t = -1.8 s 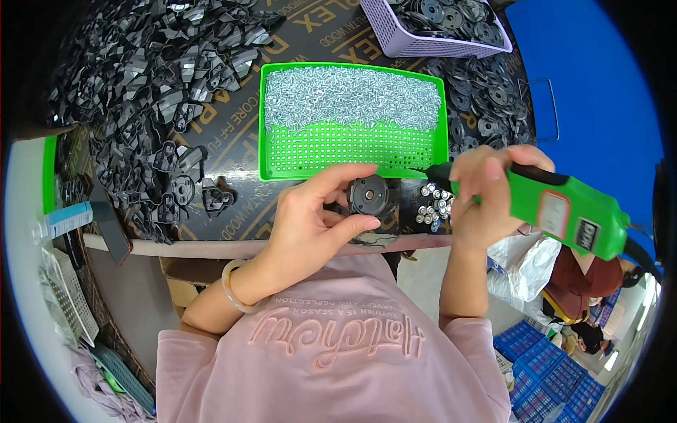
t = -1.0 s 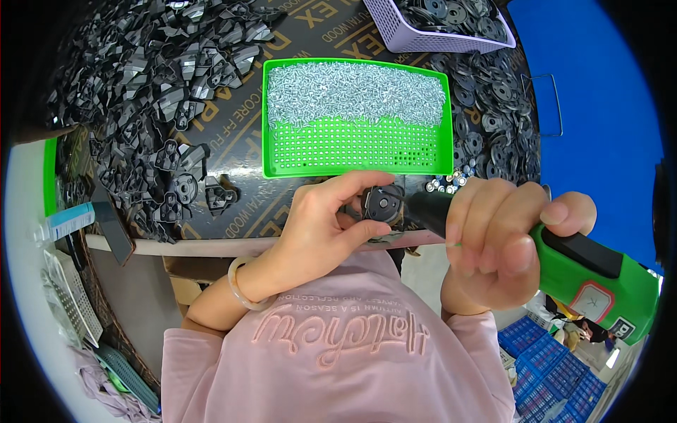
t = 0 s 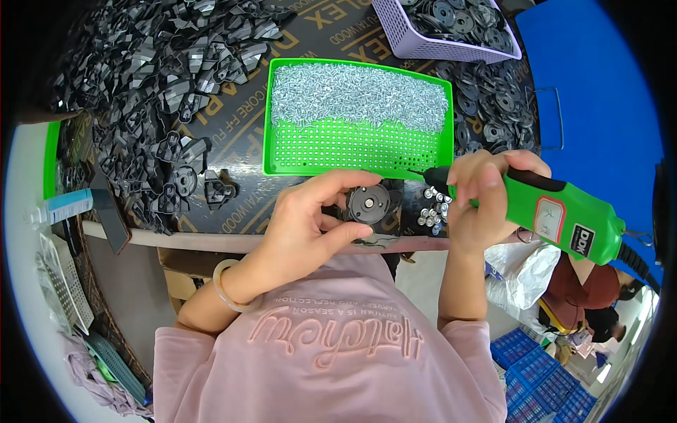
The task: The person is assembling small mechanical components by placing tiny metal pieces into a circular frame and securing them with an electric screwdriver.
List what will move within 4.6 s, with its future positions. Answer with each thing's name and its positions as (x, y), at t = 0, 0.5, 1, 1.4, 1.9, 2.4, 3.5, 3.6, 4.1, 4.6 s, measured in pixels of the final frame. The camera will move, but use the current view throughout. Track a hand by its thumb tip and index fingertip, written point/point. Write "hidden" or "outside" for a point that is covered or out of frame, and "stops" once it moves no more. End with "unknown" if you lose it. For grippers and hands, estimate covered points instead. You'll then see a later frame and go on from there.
green electric screwdriver: (529, 205) (522, 203) (555, 261) (530, 291) (521, 292) (519, 291) (535, 208) (529, 205) (528, 204) (561, 286)
black round plastic assembly: hidden hidden hidden hidden hidden hidden (353, 206) (352, 206) (343, 215) (371, 214)
left hand: (365, 230)/(373, 180) (367, 229)/(372, 175) (368, 223)/(372, 170) (374, 225)/(381, 172) (370, 229)/(384, 176) (365, 232)/(377, 183) (349, 228)/(326, 197) (349, 219)/(331, 199) (343, 224)/(347, 189) (373, 237)/(384, 182)
right hand: (486, 165)/(517, 152) (467, 160)/(502, 153) (547, 251)/(578, 210) (502, 308)/(551, 255) (487, 308)/(537, 259) (473, 294)/(516, 257) (496, 167)/(527, 153) (488, 163)/(520, 152) (483, 161)/(515, 154) (548, 295)/(584, 238)

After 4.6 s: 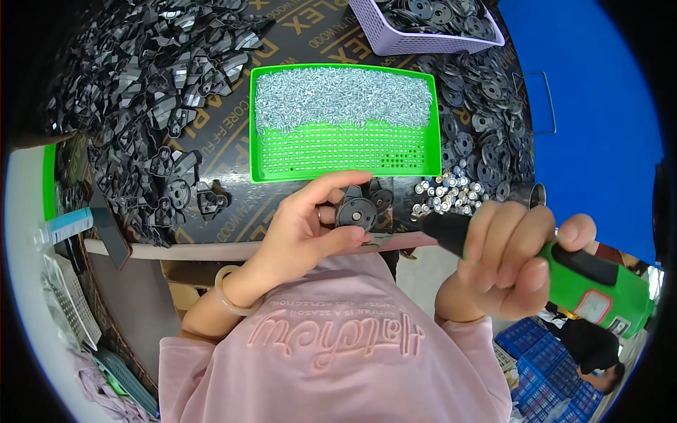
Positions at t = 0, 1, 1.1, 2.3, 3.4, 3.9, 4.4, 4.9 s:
green electric screwdriver: (550, 272) (503, 279) (511, 268) (529, 240) (497, 271) (525, 206) (506, 173) (529, 255)
black round plastic assembly: (357, 214) (359, 222) (358, 224) (351, 211) (364, 226) (360, 214) (357, 207) (356, 203)
left hand: (360, 236)/(367, 181) (363, 246)/(372, 201) (362, 248)/(371, 202) (355, 236)/(357, 190) (358, 246)/(370, 205) (360, 243)/(365, 193) (357, 235)/(359, 186) (354, 229)/(358, 182)
right hand: (535, 283)/(573, 219) (458, 288)/(498, 248) (460, 284)/(512, 229) (500, 223)/(538, 187) (455, 280)/(494, 236) (474, 169)/(516, 146) (449, 131)/(482, 120) (459, 252)/(529, 200)

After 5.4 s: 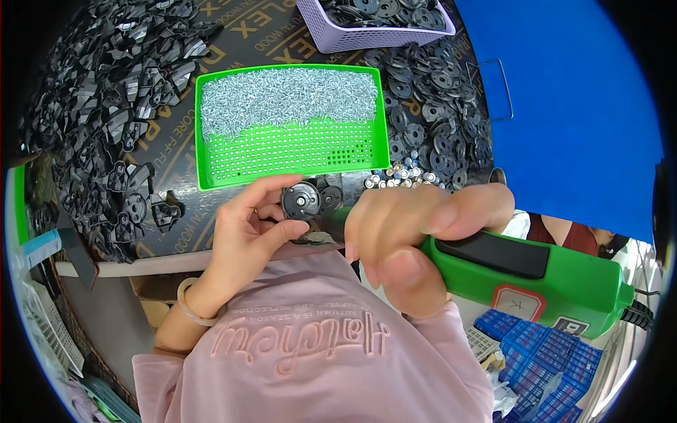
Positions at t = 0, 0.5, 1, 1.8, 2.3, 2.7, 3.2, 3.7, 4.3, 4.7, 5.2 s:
green electric screwdriver: (476, 262) (462, 269) (445, 277) (509, 243) (486, 171) (477, 166) (472, 174) (479, 176) (465, 246) (459, 259) (490, 232)
black round plastic assembly: (300, 201) (308, 202) (309, 209) (185, 294) hidden hidden hidden hidden hidden hidden hidden
black round plastic assembly: (329, 197) (329, 197) (329, 197) (329, 197) (329, 197) (327, 200) (303, 223) (309, 208) (307, 208) (309, 213) (319, 209)
left hand: (301, 227)/(300, 178) (308, 228)/(308, 180) (308, 237)/(310, 186) (189, 314)/(192, 275) (295, 232)/(275, 204) (331, 218)/(318, 201) (309, 227)/(313, 200) (315, 235)/(314, 186) (311, 234)/(311, 185) (316, 239)/(316, 189) (322, 236)/(326, 188)
right hand: (365, 262)/(442, 219) (416, 279)/(463, 221) (395, 296)/(443, 238) (498, 262)/(530, 186) (443, 133)/(476, 115) (424, 128)/(456, 115) (420, 134)/(452, 124) (433, 139)/(466, 127) (415, 245)/(479, 191) (414, 258)/(450, 219) (464, 225)/(496, 182)

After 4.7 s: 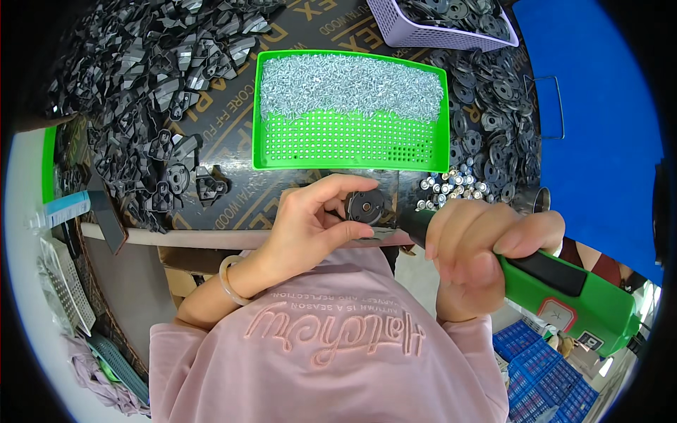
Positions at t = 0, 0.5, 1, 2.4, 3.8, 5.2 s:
green electric screwdriver: (518, 277) (545, 254) (532, 195) (515, 268) (527, 290) (511, 282)
black round plastic assembly: (365, 206) (375, 203) (375, 202) (380, 215) (362, 214) (372, 226)
left hand: (365, 233)/(373, 183) (371, 230)/(382, 183) (373, 228)/(380, 181) (380, 236)/(389, 195) (378, 226)/(369, 217) (381, 248)/(393, 204)
right hand: (480, 271)/(514, 236) (525, 245)/(556, 206) (487, 149)/(518, 143) (450, 258)/(520, 226) (475, 292)/(540, 250) (440, 272)/(499, 245)

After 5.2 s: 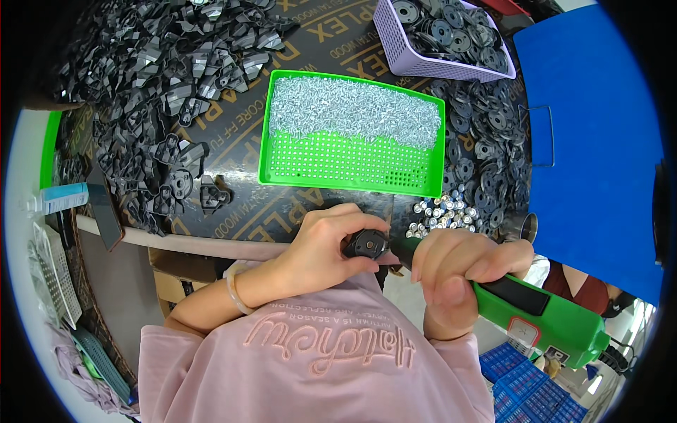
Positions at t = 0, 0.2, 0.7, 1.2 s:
green electric screwdriver: (495, 297) (510, 269) (501, 205) (520, 258)
black round plastic assembly: (368, 244) (366, 235) (364, 225) (359, 219)
left hand: (373, 266)/(388, 225) (372, 259)/(381, 216) (361, 249)/(367, 208) (358, 241)/(361, 202)
right hand: (430, 288)/(485, 264) (470, 261)/(507, 227) (453, 162)/(487, 157) (492, 240)/(527, 210)

